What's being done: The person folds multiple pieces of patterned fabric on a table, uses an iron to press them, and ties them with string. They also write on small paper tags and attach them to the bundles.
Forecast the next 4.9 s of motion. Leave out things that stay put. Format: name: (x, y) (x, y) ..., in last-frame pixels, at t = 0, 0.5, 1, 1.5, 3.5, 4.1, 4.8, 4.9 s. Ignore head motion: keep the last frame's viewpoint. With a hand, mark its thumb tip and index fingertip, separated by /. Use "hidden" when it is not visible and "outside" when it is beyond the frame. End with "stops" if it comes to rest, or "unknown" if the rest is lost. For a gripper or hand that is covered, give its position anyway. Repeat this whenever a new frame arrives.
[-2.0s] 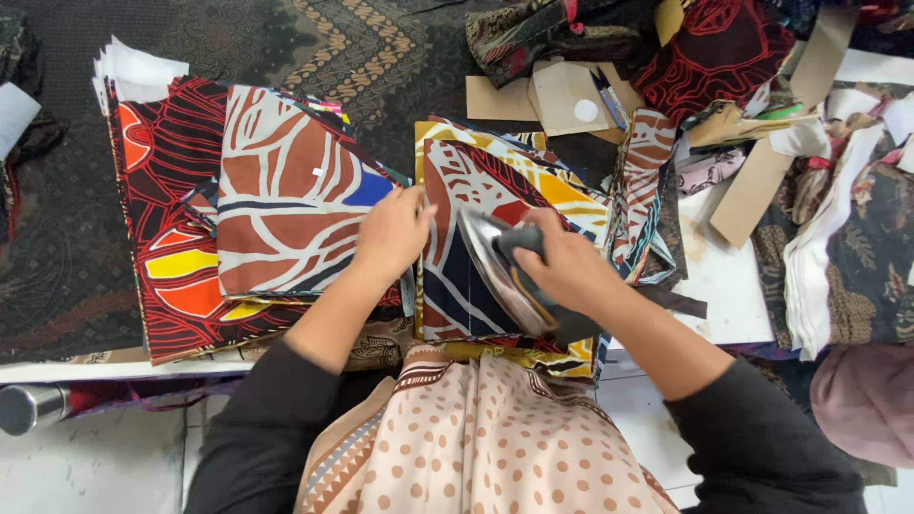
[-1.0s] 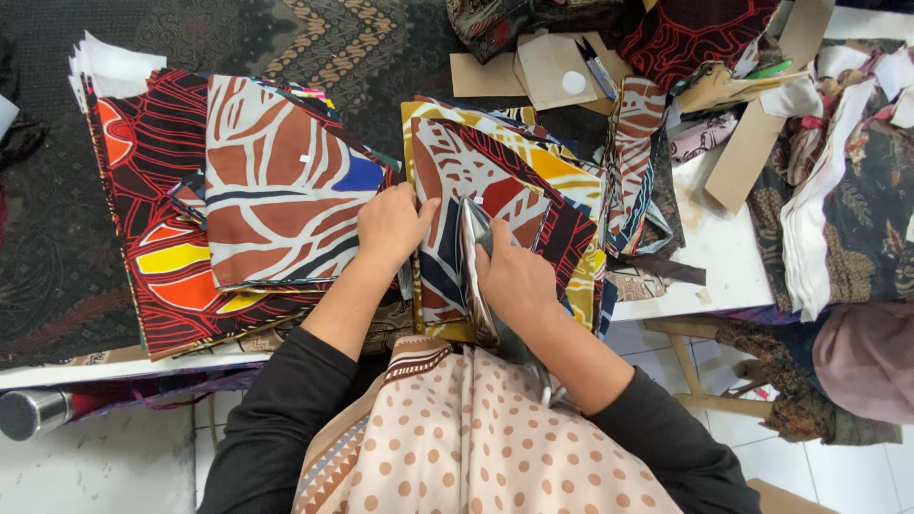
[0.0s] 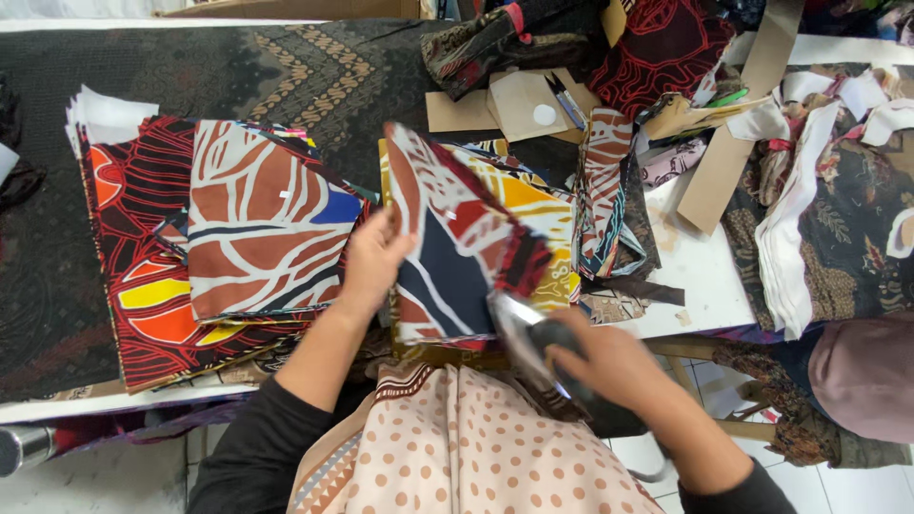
dark grey clothes iron: (550, 364) (656, 340) (504, 280) (714, 228) hidden (697, 262) stops
brown, white and navy fabric piece: (454, 243) (475, 257) (453, 251) (471, 251) (267, 248) (270, 246) (258, 228) (332, 186)
tied bundle of dark fabric with white strips: hidden hidden hidden hidden (777, 179) (593, 37) (507, 18) (507, 18)
left hand: (420, 230)/(410, 193) (469, 257)/(469, 237) (408, 274)/(394, 228) (449, 276)/(446, 235) (208, 258)/(190, 231) (208, 269)/(188, 239) (300, 271)/(287, 237) (347, 291)/(333, 256)
right hand: (555, 355)/(557, 315) (662, 319)/(682, 292) (501, 262)/(521, 242) (731, 225)/(756, 203) outside (623, 34)/(683, 57) (375, 220)/(362, 196) (341, 237)/(344, 205)

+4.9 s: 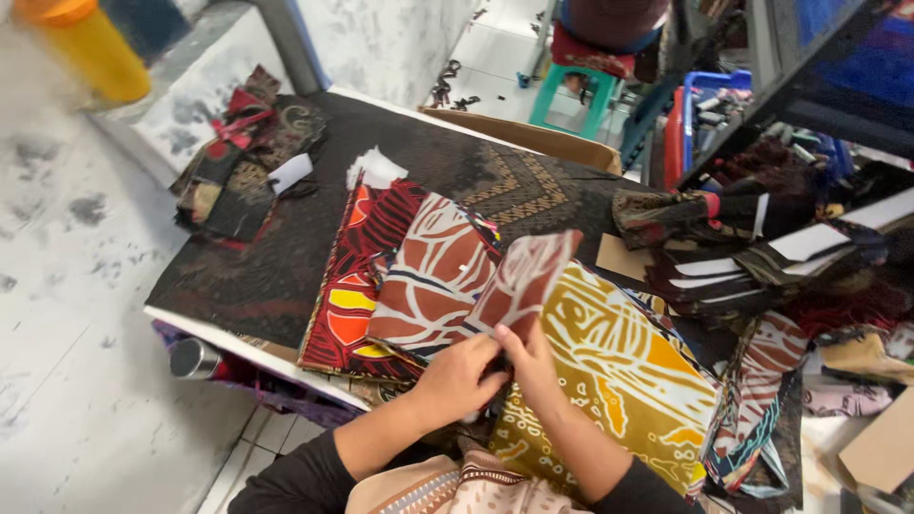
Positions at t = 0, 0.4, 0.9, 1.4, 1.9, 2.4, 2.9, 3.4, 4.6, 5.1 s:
brown, white and navy fabric piece: (523, 286) (558, 264) (454, 255) (449, 249) (467, 299) (513, 353) (614, 363) (562, 281) (533, 238) (533, 238)
stack of brown leaf-print fabric with blue patch: (431, 278) (444, 281) (432, 261) (474, 273) (480, 313) (521, 358) (617, 366) (570, 286) (538, 245) (538, 245)
stack of yellow patterned fabric: (614, 385) (614, 385) (614, 385) (614, 385) (614, 385) (614, 385) (614, 385) (614, 385) (632, 402) (637, 381)
large stack of red, black and orange fabric: (354, 278) (354, 278) (354, 278) (354, 278) (354, 278) (354, 278) (399, 284) (402, 272) (349, 288) (349, 288)
left hand: (504, 378)/(505, 343) (395, 301)/(370, 289) (421, 297)/(418, 286) (437, 314)/(439, 307) (435, 313)/(480, 299) (502, 350)/(497, 309) (344, 242)/(330, 253) (351, 257)/(332, 247) (550, 385)/(536, 351) (572, 394)/(573, 346)
right hand: (507, 327)/(516, 301) (561, 256)/(563, 234) (465, 265)/(471, 227) (433, 277)/(454, 258) (492, 352)/(506, 303) (518, 399)/(540, 359) (616, 390)/(626, 369) (571, 310)/(580, 290) (666, 477)/(715, 461) (682, 463)/(703, 448)

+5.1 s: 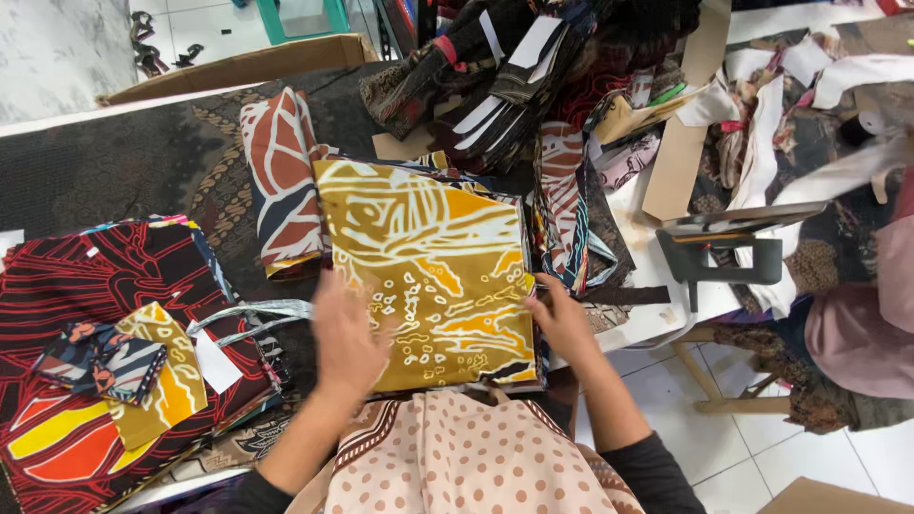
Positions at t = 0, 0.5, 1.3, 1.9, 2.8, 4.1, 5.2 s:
stack of yellow patterned fabric: (426, 274) (418, 272) (418, 272) (394, 278) (358, 293) (366, 283) (366, 283)
small stack of red and black fabric pieces: (586, 97) (586, 97) (605, 69) (693, 127) (462, 233) (445, 283) (451, 280)
left hand: (396, 316)/(365, 274) (464, 362)/(482, 329) (466, 384)/(488, 350) (421, 342)/(427, 323) (350, 351)/(326, 323) (416, 349)/(404, 311) (434, 293)/(435, 267)
right hand: (526, 300)/(537, 275) (548, 223)/(553, 216) (635, 71)/(637, 79) (782, 132)/(772, 97) (515, 295)/(511, 273) (513, 276)/(504, 268) (473, 295)/(487, 268)

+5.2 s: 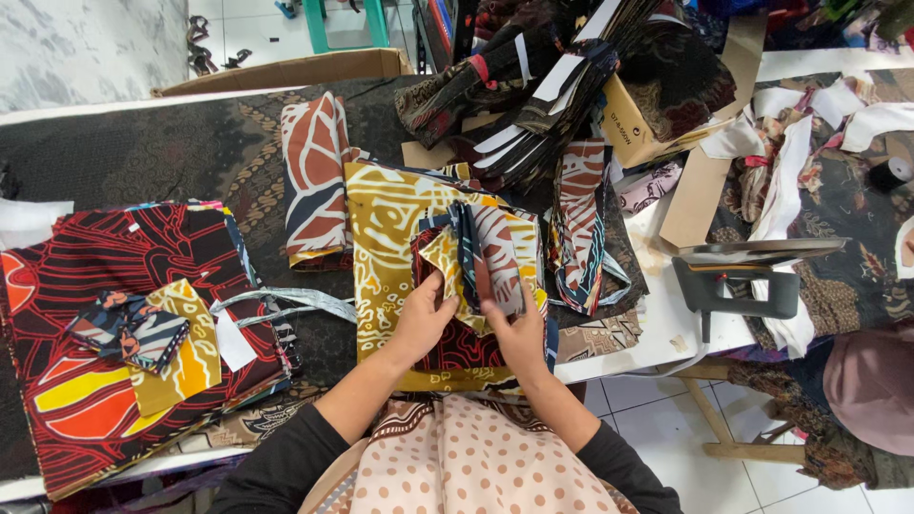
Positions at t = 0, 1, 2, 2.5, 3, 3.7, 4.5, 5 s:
stack of yellow patterned fabric: (400, 271) (400, 271) (400, 271) (400, 271) (400, 277) (440, 274) (357, 283) (331, 297)
small stack of red and black fabric pieces: (474, 286) (472, 288) (520, 253) (670, 266) (678, 279) (723, 313) (585, 251) (587, 255)
left hand: (457, 297)/(460, 271) (465, 300)/(464, 264) (420, 390)/(434, 345) (488, 385)/(503, 349) (360, 292)/(371, 286) (489, 383)/(513, 353) (168, 370)/(174, 329) (122, 395)/(136, 339)
right hand: (494, 303)/(510, 278) (495, 295)/(542, 251) (554, 271)/(609, 224) (708, 299)/(807, 260) (721, 307)/(820, 275) (755, 343)/(865, 319) (622, 279)/(669, 249) (424, 367)/(414, 311)

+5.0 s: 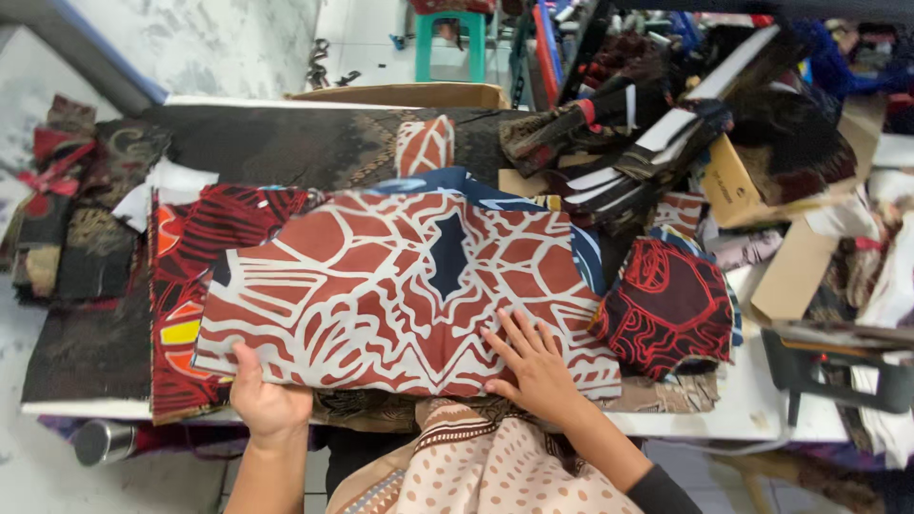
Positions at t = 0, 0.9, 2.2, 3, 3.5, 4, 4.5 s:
stack of yellow patterned fabric: (421, 300) (438, 289) (468, 296) (489, 294) stops
small stack of red and black fabric pieces: (668, 307) (668, 307) (668, 307) (677, 299) (467, 277) (433, 315) (433, 307)
left hand: (236, 348)/(252, 303) (327, 286)/(351, 270) (409, 230)/(390, 209) (464, 325)/(457, 286) (408, 242)/(444, 237) (418, 274)/(398, 227) (486, 345)/(481, 291)
right hand: (485, 387)/(486, 330) (370, 331)/(368, 269) (459, 268)/(465, 247) (654, 327)/(658, 295) (450, 368)/(430, 330) (586, 369)/(612, 341) (595, 386)/(629, 363)

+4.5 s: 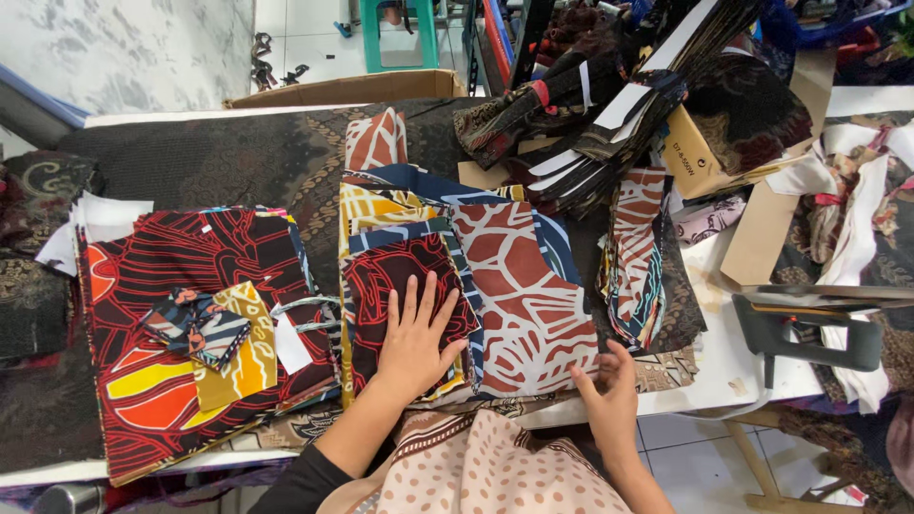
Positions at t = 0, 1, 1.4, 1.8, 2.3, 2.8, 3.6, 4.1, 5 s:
stack of yellow patterned fabric: (464, 293) (396, 289) (439, 289) (471, 302) (473, 301) stops
small white paper tag: (290, 344) (290, 344) (290, 344) (290, 344) (289, 334) (369, 333) (444, 342) (441, 336) (477, 281)
light blue fabric string: (310, 310) (310, 310) (310, 310) (310, 310) (323, 288) (376, 311) (455, 331) (500, 284) (472, 315)
left hand: (465, 339)/(455, 285) (371, 295)/(334, 273) (406, 291)/(363, 249) (403, 293)/(380, 261) (302, 264)/(312, 262) (394, 278)/(430, 288) (436, 329)/(445, 316) (434, 329)/(433, 316) (453, 329)/(455, 303)
right hand: (576, 367)/(607, 341) (435, 326)/(442, 294) (488, 319)/(505, 274) (510, 325)/(531, 280) (514, 322)/(537, 277) (461, 370)/(459, 329) (481, 319)/(480, 311) (460, 334)/(461, 313) (498, 286)/(492, 274)

